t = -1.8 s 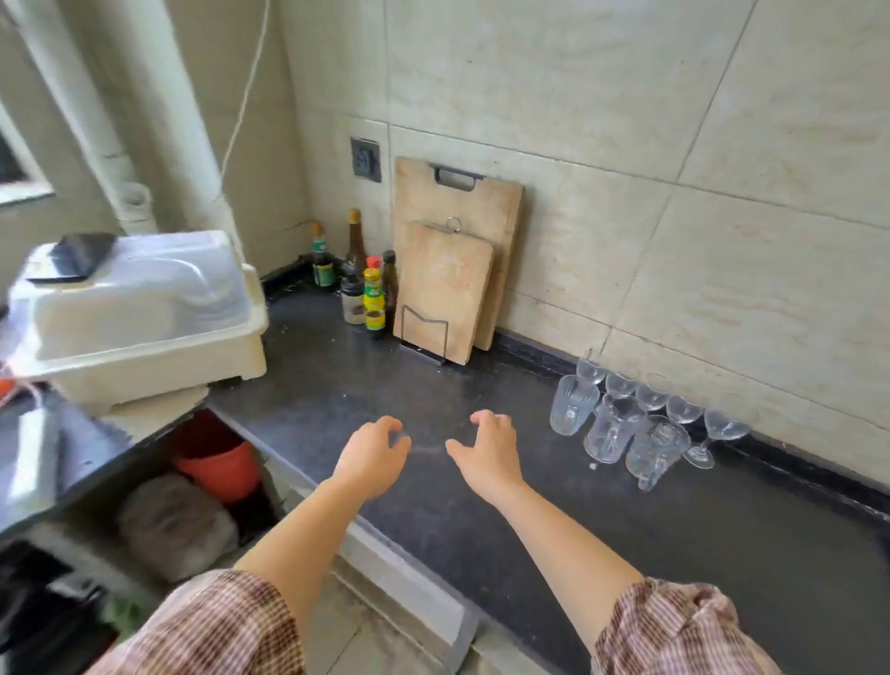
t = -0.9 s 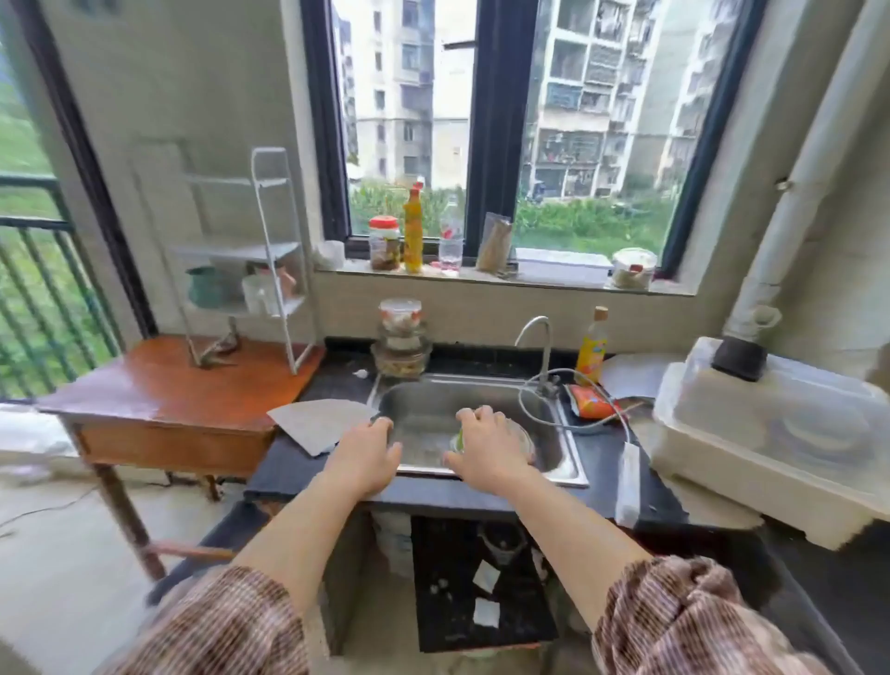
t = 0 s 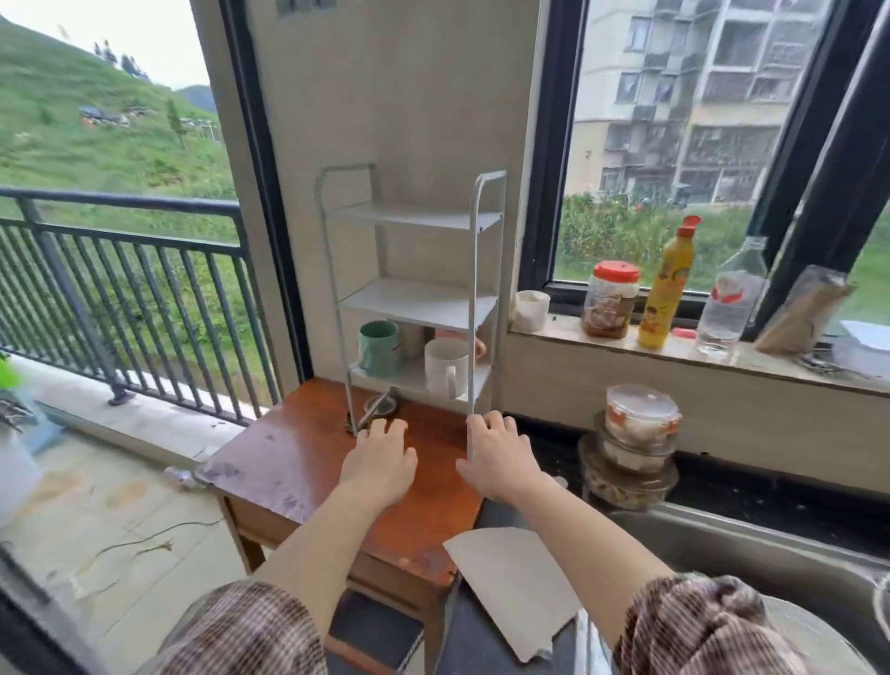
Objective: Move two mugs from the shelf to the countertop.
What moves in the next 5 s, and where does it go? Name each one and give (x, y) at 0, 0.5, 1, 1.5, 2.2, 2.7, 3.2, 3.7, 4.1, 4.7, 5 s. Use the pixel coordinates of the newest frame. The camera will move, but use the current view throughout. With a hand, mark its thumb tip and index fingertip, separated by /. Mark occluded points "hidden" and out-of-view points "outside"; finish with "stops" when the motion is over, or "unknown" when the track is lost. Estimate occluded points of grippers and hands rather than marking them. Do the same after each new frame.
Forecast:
mint green mug: (378, 348) (378, 348) (379, 350) (378, 361) (415, 419) (590, 642) outside hidden hidden hidden hidden
white mug with cartoon print: (446, 367) (446, 367) (445, 365) (447, 370) (472, 429) outside hidden hidden hidden hidden hidden
left hand: (410, 443)/(403, 422) (363, 369)/(349, 353) (368, 335)/(369, 354) (363, 341)/(360, 355) (387, 394)/(393, 400) (566, 619)/(568, 627) unknown
right hand: (459, 457)/(471, 424) (428, 392)/(446, 378) (449, 360)/(443, 381) (438, 361)/(449, 382) (482, 425)/(498, 436) outside unknown

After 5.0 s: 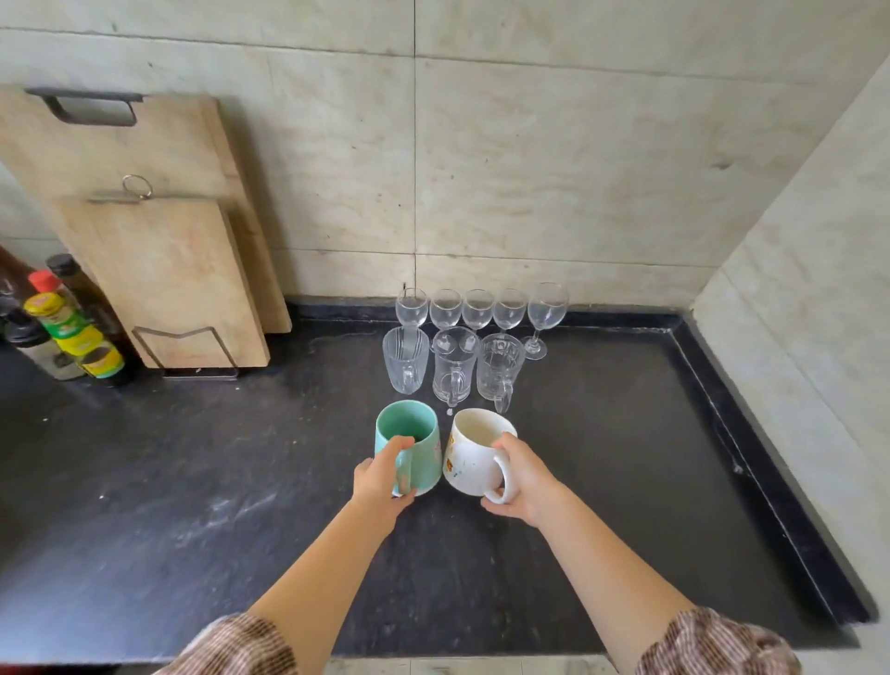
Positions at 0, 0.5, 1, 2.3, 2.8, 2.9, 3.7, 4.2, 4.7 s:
white mug with cartoon print: (478, 451) (467, 429) (462, 438) (460, 476) hidden hidden hidden hidden hidden
left hand: (415, 443)/(401, 452) (411, 433)/(393, 444) (408, 452)/(396, 457) (147, 621)/(113, 612) unknown
right hand: (490, 447)/(492, 452) (465, 439)/(472, 449) (453, 457)/(466, 463) (232, 591)/(255, 527) unknown

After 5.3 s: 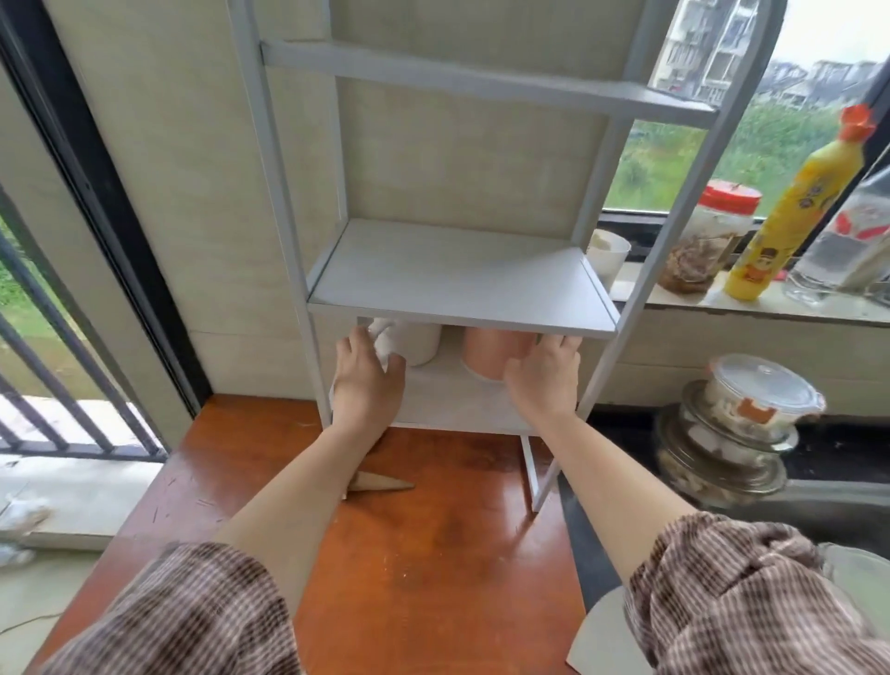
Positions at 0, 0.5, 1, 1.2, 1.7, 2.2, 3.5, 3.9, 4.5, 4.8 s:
plain white mug: (409, 342) (402, 361) (407, 393) (417, 414) (633, 587) outside hidden hidden hidden hidden
salmon pink mug: (496, 351) (505, 373) (511, 401) (518, 426) (790, 639) outside hidden hidden hidden hidden
left hand: (392, 348)/(377, 331) (398, 359)/(404, 380) (400, 384)/(389, 423) (405, 408)/(388, 425) (661, 610)/(635, 606) outside unknown
right hand: (524, 366)/(551, 325) (512, 382)/(506, 393) (535, 387)/(526, 416) (543, 419)/(540, 446) outside/(817, 652) unknown

